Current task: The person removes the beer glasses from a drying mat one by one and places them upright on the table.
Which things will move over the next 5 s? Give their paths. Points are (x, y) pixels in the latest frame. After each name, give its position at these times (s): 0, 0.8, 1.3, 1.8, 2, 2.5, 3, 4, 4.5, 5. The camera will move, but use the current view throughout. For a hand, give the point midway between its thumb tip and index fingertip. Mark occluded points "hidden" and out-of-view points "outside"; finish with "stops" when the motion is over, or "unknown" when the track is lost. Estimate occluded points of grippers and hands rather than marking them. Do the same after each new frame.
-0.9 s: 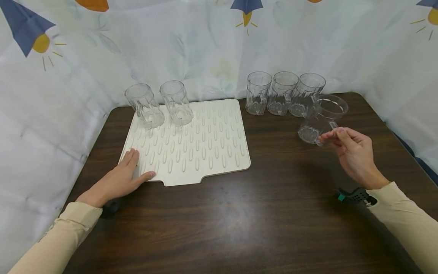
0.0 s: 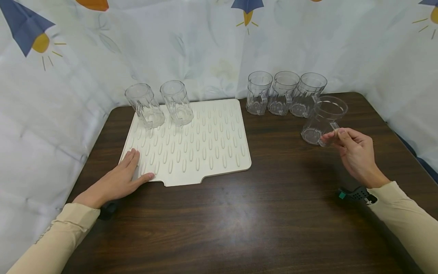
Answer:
right hand: (330, 133) (335, 131) (351, 123) (367, 101) (361, 95) (316, 87) (269, 88) (211, 90) (192, 97) (185, 102)

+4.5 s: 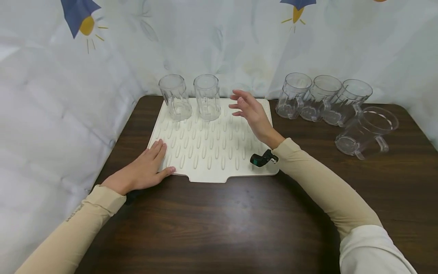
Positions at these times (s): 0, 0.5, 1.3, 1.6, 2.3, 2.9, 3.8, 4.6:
clear beer mug with handle: (207, 97) (207, 97) (207, 97) (207, 97) (208, 97) (207, 98) (212, 97) (218, 101)
right hand: (228, 94) (219, 98) (201, 104) (197, 105) (196, 112) (199, 112) (206, 111) (217, 115)

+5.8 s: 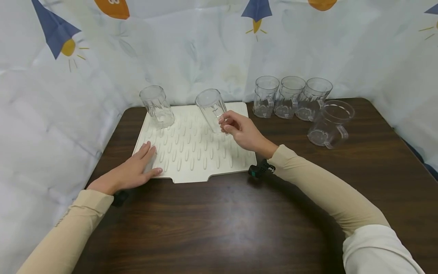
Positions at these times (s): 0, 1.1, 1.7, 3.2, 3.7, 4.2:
clear beer mug with handle: (213, 110) (227, 114) (230, 119) (238, 126) stops
left hand: (150, 159) (186, 125) (201, 125) (217, 133) stops
right hand: (215, 125) (228, 132) (235, 139) (239, 149) stops

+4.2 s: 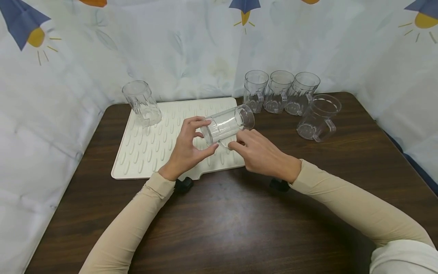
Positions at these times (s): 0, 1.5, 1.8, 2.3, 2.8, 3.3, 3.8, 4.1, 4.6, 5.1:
clear beer mug with handle: (228, 123) (225, 115) (225, 114) (233, 112) (239, 112) (240, 110) (242, 110) (242, 113) (246, 112) (255, 112)
left hand: (206, 133) (201, 126) (202, 124) (209, 123) (216, 124) (217, 123) (216, 124) (214, 125) (196, 128) (176, 139)
right hand: (229, 148) (253, 126) (247, 131) (244, 130) (250, 125) (256, 120) (258, 121) (257, 121) (259, 120) (265, 120)

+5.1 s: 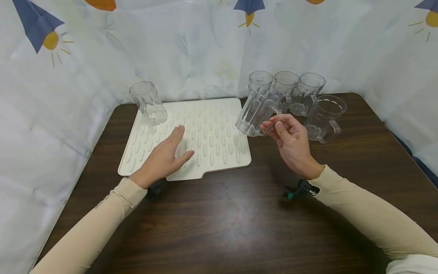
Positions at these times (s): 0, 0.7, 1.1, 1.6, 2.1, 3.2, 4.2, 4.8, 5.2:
clear beer mug with handle: (257, 112) (269, 114) (275, 116) (287, 116) (292, 117) (295, 116) stops
left hand: (180, 139) (152, 151) (144, 156) (141, 160) (140, 162) unknown
right hand: (267, 120) (277, 126) (282, 130) (293, 130) (298, 130) (299, 130) (297, 130) (298, 130) (301, 127)

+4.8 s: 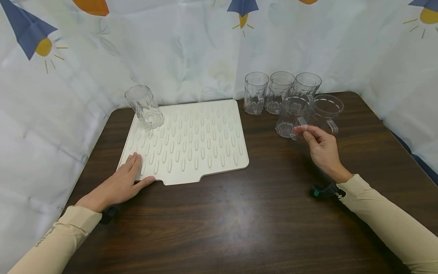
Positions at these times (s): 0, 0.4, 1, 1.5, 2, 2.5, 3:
right hand: (295, 130) (298, 127) (302, 129) (304, 121) (272, 117) (238, 111) (210, 105)

